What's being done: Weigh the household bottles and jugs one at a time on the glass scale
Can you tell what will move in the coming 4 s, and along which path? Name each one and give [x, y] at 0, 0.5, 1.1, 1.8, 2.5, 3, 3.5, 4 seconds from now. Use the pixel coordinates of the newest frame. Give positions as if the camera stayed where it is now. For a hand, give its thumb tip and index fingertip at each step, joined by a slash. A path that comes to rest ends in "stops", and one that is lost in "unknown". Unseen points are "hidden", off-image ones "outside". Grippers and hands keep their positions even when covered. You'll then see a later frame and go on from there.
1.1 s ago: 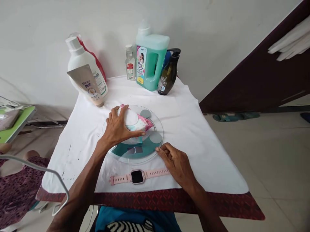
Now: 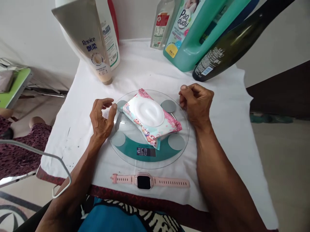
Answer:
pink wet wipes pack: [151, 117] [151, 117] [156, 119] [157, 120] [137, 45] [129, 30] [127, 45] [127, 45]
small clear bottle with red label: [162, 23] [162, 23] [162, 23] [162, 23] [162, 23] [162, 23] [162, 12] [150, 12]
left hand: [114, 104]/[114, 103] [130, 120]/[131, 99] [151, 130]/[153, 95] [153, 129]/[152, 101] [138, 53]/[127, 44] [133, 33]/[122, 19] outside [161, 14]/[151, 1]
right hand: [180, 84]/[181, 96] [172, 89]/[171, 100] [174, 87]/[173, 98] [175, 86]/[173, 98] [177, 85]/[173, 99] [177, 84]/[175, 99] [177, 84]/[178, 99] [179, 83]/[177, 97]

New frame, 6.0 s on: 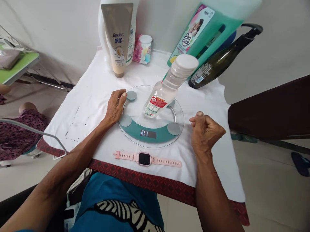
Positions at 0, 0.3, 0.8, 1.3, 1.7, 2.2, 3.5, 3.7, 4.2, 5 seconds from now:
small clear bottle with red label: [165, 92] [165, 92] [165, 92] [165, 92] [165, 92] [160, 94] [135, 47] stops
dark olive pump bottle: [219, 61] [219, 61] [219, 61] [219, 61] [219, 61] [219, 61] [219, 61] [211, 65] [217, 69] [168, 95]
right hand: [200, 113]/[190, 121] [193, 113]/[186, 124] [190, 113]/[186, 127] [187, 113]/[183, 126] [179, 102]/[188, 89] [144, 95]/[159, 90] [152, 51]/[165, 40] [206, 48]/[237, 33] [223, 46]/[236, 47] [150, 77]/[155, 80]

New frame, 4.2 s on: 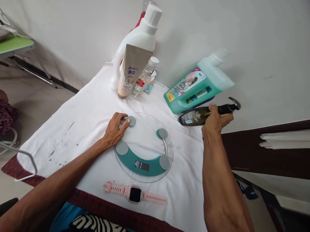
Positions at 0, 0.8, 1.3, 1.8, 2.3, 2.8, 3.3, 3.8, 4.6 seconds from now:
dark olive pump bottle: [203, 115] [167, 132] [173, 130] [173, 130] [173, 130] [173, 130] [173, 130] [173, 130] [163, 135]
right hand: [212, 103]/[221, 107] [164, 125]/[164, 125] [197, 153]/[187, 141] [182, 157]/[177, 149] [185, 157]/[178, 149] [185, 157]/[178, 149] [185, 156]/[178, 149] [184, 156]/[177, 149] [167, 120]/[165, 121]

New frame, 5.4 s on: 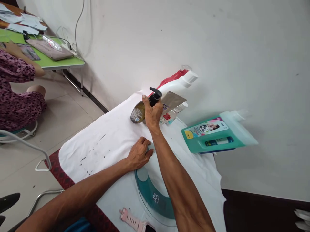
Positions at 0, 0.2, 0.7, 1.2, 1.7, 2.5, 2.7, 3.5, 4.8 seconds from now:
dark olive pump bottle: [142, 109] [144, 108] [148, 106] stops
green detergent jug: [218, 133] [218, 133] [218, 133] [218, 133] [220, 133] [281, 178] [261, 188] [252, 189] [252, 189]
right hand: [144, 95]/[147, 97] [146, 94]/[152, 96] [152, 105]/[167, 95] [229, 142]/[242, 151] [224, 130]/[220, 136] [306, 189]/[284, 211] [282, 198]/[270, 223] unknown

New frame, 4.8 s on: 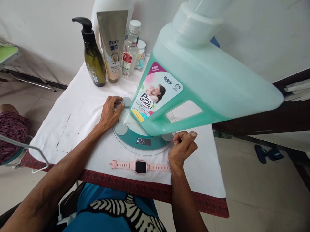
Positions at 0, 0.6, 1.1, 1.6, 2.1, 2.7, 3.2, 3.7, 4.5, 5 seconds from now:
green detergent jug: [194, 81] [194, 81] [194, 81] [194, 81] [177, 86] [177, 20] [142, 43] [141, 51] stops
blue cleaner bottle: [215, 43] [215, 43] [215, 43] [215, 43] [215, 43] [215, 43] [215, 43] [215, 43] [195, 51] [239, 65]
right hand: [198, 133]/[174, 142] [195, 130]/[174, 141] [194, 130]/[173, 141] [206, 132]/[180, 142] [262, 109]/[193, 97] unknown

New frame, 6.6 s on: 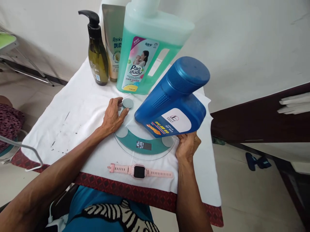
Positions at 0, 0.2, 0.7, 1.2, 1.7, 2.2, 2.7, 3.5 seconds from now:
green detergent jug: [150, 48] [150, 48] [150, 48] [150, 48] [150, 48] [150, 48] [150, 48] [144, 52]
blue cleaner bottle: [172, 102] [172, 102] [172, 102] [171, 106] [167, 57] [79, 73] [85, 73] [85, 73]
left hand: [127, 109]/[124, 101] [127, 110]/[124, 101] [127, 110]/[124, 101] [129, 113]/[127, 102] [132, 117]/[129, 105] [140, 121]/[134, 110] [135, 115]/[130, 104] [127, 104]/[124, 98]
right hand: [196, 126]/[178, 127] [195, 126]/[178, 129] [192, 126]/[179, 129] [166, 114]/[181, 111] [158, 54]/[187, 24] [58, 67]/[79, 66] [83, 76]/[97, 57] [164, 33]/[161, 53]

